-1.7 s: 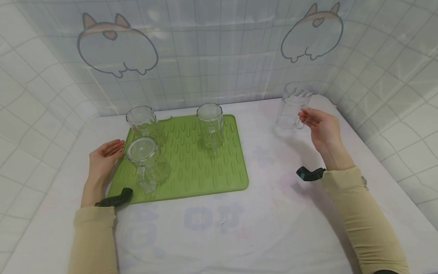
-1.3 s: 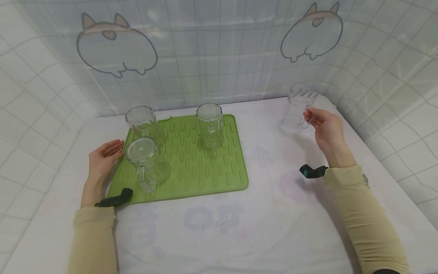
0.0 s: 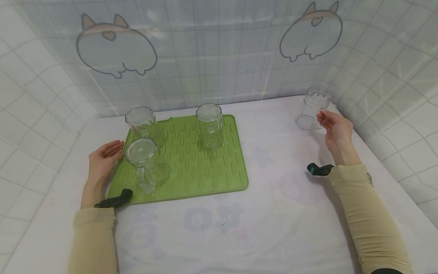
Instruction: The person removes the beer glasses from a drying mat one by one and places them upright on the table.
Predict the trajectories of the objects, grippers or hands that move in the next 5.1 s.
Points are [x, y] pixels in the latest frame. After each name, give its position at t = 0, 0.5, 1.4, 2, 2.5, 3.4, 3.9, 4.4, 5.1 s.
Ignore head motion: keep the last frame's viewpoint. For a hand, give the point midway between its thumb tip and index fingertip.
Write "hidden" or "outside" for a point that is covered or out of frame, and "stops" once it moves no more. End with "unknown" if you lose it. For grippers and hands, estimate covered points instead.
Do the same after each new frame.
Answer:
right hand: [319, 109] [320, 108] [323, 108] [332, 105] unknown

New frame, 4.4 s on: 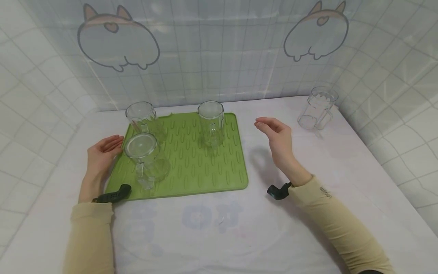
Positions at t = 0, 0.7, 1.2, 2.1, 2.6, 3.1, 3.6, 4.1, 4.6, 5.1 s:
right hand: [252, 120] [231, 126] [217, 130] [205, 134] [205, 135] [204, 137] [205, 136] [206, 135] [206, 137] [211, 138]

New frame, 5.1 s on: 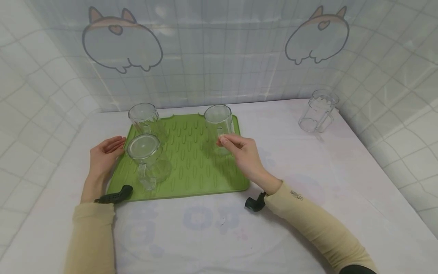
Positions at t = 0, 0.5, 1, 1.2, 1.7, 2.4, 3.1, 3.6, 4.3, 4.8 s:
clear glass beer mug: [220, 128] [224, 129] [228, 130] [228, 131] [227, 130] [229, 127] [231, 123] [233, 121] [231, 122] [227, 125]
left hand: [115, 143] [115, 142] [115, 142] [115, 142] [115, 142] [105, 123] [123, 106] [157, 117] [179, 128] [190, 132]
right hand: [213, 140] [218, 141] [221, 143] [222, 143] [221, 146] [223, 146] [224, 143] [224, 141] [222, 144] [218, 148]

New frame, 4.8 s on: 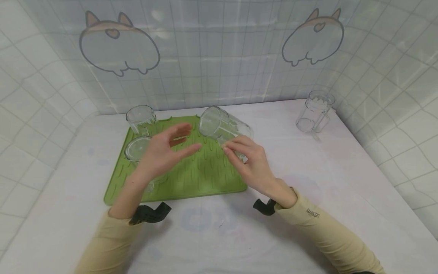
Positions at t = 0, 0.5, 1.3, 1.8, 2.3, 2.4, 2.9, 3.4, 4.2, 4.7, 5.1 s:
clear glass beer mug: [226, 128] [220, 133] [216, 138] [214, 140] [214, 137] [214, 136] [210, 133] [208, 130] [206, 126] [208, 127] [210, 127]
left hand: [189, 135] [193, 137] [191, 136] [193, 138] [192, 137] [191, 137] [187, 134] [184, 132] [181, 130] [183, 131] [186, 135]
right hand: [217, 151] [212, 156] [206, 163] [206, 166] [207, 165] [208, 164] [213, 156] [222, 145] [225, 142] stops

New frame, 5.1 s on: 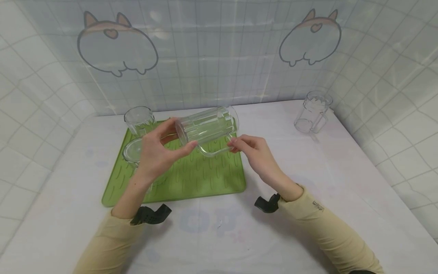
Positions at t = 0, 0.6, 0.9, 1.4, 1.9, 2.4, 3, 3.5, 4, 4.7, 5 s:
clear glass beer mug: [207, 126] [211, 128] [211, 128] [211, 129] [212, 126] [212, 129] [212, 132] [211, 132] [211, 131] [214, 126] [216, 123]
left hand: [183, 134] [187, 138] [189, 139] [191, 143] [195, 145] [197, 147] [198, 149] [198, 148] [197, 147] [191, 138] [181, 130]
right hand: [225, 143] [228, 139] [228, 138] [226, 136] [224, 133] [221, 137] [221, 141] [219, 143] [219, 144] [221, 139] [222, 136]

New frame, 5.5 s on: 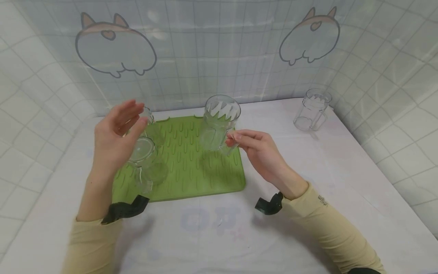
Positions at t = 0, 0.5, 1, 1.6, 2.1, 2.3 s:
clear glass beer mug: [219, 123] [223, 124] [227, 122] [231, 118] [235, 115] [237, 114]
left hand: [135, 111] [97, 107] [85, 116] [92, 136] [97, 149] [100, 151]
right hand: [226, 137] [230, 135] [233, 135] [237, 130] [241, 127] [242, 125]

